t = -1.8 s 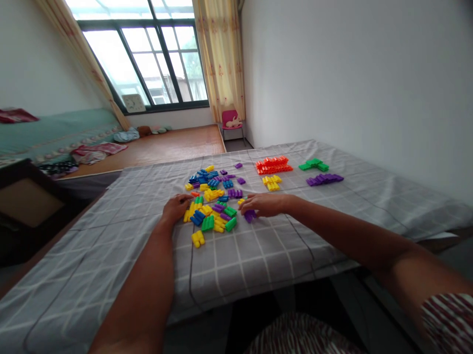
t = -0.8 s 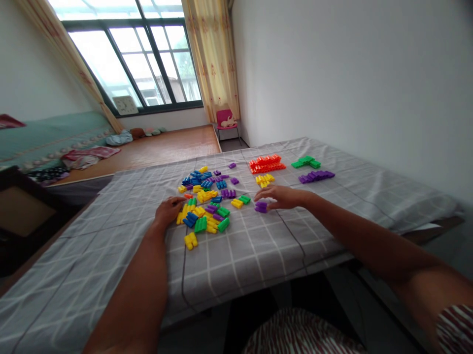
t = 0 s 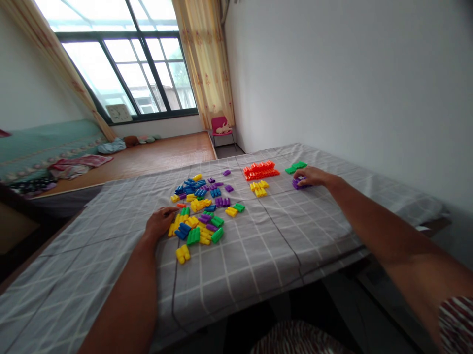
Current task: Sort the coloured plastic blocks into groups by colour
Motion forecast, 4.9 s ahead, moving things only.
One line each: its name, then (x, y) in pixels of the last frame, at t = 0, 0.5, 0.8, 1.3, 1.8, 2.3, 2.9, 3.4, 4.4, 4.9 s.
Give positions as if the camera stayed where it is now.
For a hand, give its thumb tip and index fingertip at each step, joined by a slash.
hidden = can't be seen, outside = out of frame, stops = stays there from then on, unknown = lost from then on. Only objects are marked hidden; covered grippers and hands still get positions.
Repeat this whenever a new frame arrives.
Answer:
pile of mixed-colour blocks: (199, 212) (199, 212) (199, 212) (199, 212) (202, 215) (203, 214) (201, 214) (204, 215) (210, 218) (202, 217)
left hand: (175, 213)/(179, 210) (174, 214)/(179, 210) (172, 216)/(177, 211) (192, 208)/(196, 202) (197, 204)/(195, 199) (198, 207)/(200, 201) (187, 189)/(190, 186) unknown
right hand: (299, 184)/(295, 180) (291, 185)/(284, 180) (265, 210)/(260, 209) (263, 207)/(259, 207) stops

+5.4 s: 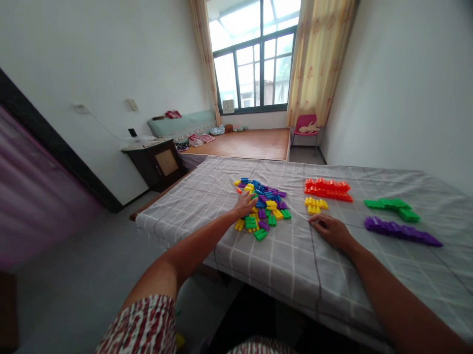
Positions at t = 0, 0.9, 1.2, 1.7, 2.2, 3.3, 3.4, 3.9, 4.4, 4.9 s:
yellow plastic block: (277, 214) (277, 214) (277, 214) (285, 222) (309, 231) (337, 197) (333, 201) (332, 204) stops
left hand: (254, 198)/(254, 194) (267, 196)/(271, 190) (264, 202)/(270, 195) (239, 191)/(242, 189) stops
right hand: (312, 223)/(309, 222) (312, 220)/(309, 219) (312, 221)/(309, 220) (285, 223)/(281, 215) (304, 238)/(309, 229) (332, 199)/(339, 195) (330, 202)/(337, 198) (340, 207)/(336, 203) (337, 203)/(332, 194) (336, 209)/(334, 200)

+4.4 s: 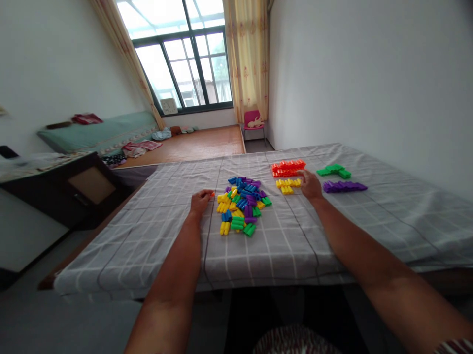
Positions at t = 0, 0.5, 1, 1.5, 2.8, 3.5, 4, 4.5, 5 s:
yellow plastic block: hidden hidden hidden (232, 194) (299, 191) stops
yellow plastic block: hidden hidden hidden hidden (222, 198) (224, 198) (228, 192) (228, 192) (238, 192)
left hand: (211, 194)/(214, 192) (212, 196)/(215, 193) (212, 195)/(216, 193) (212, 196)/(217, 194) (213, 195)/(216, 194) (226, 198)/(228, 193) (227, 194)/(228, 188) (227, 194)/(227, 188) (228, 193)/(231, 186)
right hand: (302, 179)/(296, 173) (301, 185)/(298, 178) (297, 180)/(291, 171) (236, 194)/(233, 194) (299, 193)/(294, 189) (291, 185)/(288, 184) (273, 187)/(271, 184) (245, 187)/(243, 183) (245, 196)/(239, 186)

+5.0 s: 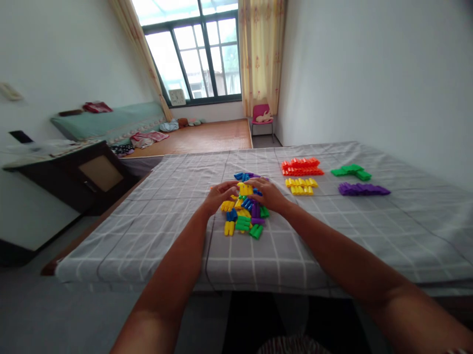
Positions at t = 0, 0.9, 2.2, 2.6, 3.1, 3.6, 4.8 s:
yellow plastic block: (245, 189) (319, 186) (319, 192) stops
yellow plastic block: (228, 206) (228, 206) (240, 191) (256, 180) (304, 178) (300, 182) (304, 180)
yellow plastic block: hidden (229, 206) (229, 206) (229, 206) (229, 206) (229, 206) (248, 197)
left hand: (235, 189)/(237, 182) (219, 183)/(219, 182) (241, 198)/(234, 190) (235, 187)/(234, 187) (224, 182)/(223, 185) (230, 204)/(231, 199) (244, 205)/(244, 196)
right hand: (252, 193)/(246, 182) (319, 190)/(316, 183) (242, 204)/(240, 188) (259, 187)/(257, 176) (304, 181)/(302, 174) (302, 181)/(299, 168) (254, 196)/(251, 190)

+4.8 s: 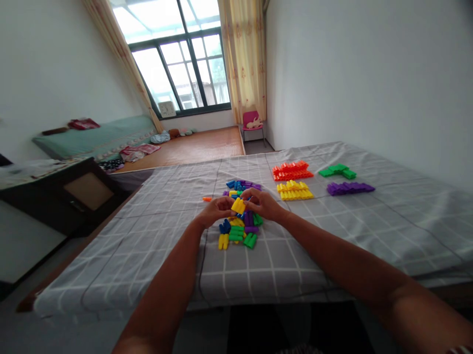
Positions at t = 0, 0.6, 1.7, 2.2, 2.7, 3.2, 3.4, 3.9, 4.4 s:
yellow plastic block: (239, 206) (245, 198) hidden (302, 187) (302, 187) (302, 187) hidden hidden hidden
yellow plastic block: hidden hidden (231, 212) (230, 209) (232, 205) (239, 208) (270, 184) (290, 189) (281, 191)
left hand: (235, 215)/(236, 205) (232, 208)/(233, 202) (232, 218)/(234, 201) (227, 210)/(228, 205) (233, 210)/(229, 201) (235, 210)/(235, 200) (224, 197)/(225, 193) stops
right hand: (244, 204)/(242, 198) (250, 204)/(244, 192) (275, 188)/(271, 185) (272, 189)/(266, 188) (254, 202)/(251, 192) (247, 212)/(238, 202) (276, 193)/(271, 182) (297, 195)/(292, 189) (284, 197)/(280, 192)

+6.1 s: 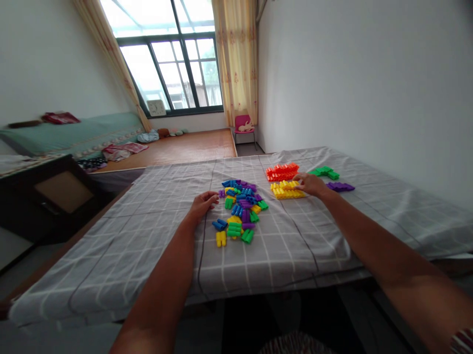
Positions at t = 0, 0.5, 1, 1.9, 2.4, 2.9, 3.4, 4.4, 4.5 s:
yellow plastic block: (256, 208) (256, 208) (256, 208) (291, 188) (288, 186) (292, 184) (292, 184) hidden hidden
yellow plastic block: hidden hidden hidden hidden hidden (241, 196) (244, 198) (293, 184) (285, 187)
left hand: (220, 196)/(219, 195) (228, 203)/(230, 197) (221, 198)/(224, 197) (218, 195)/(220, 198) (224, 200)/(228, 197) (220, 197)/(219, 208) (222, 210)/(226, 199) (220, 202)/(223, 191) (222, 203)/(225, 189)
right hand: (296, 186)/(294, 182) (284, 182)/(282, 179) (250, 197)/(244, 194) (289, 194)/(286, 185) (284, 189)/(282, 185) (243, 200)/(242, 198) (246, 202)/(241, 196) (291, 188)/(288, 184) (278, 189)/(274, 185)

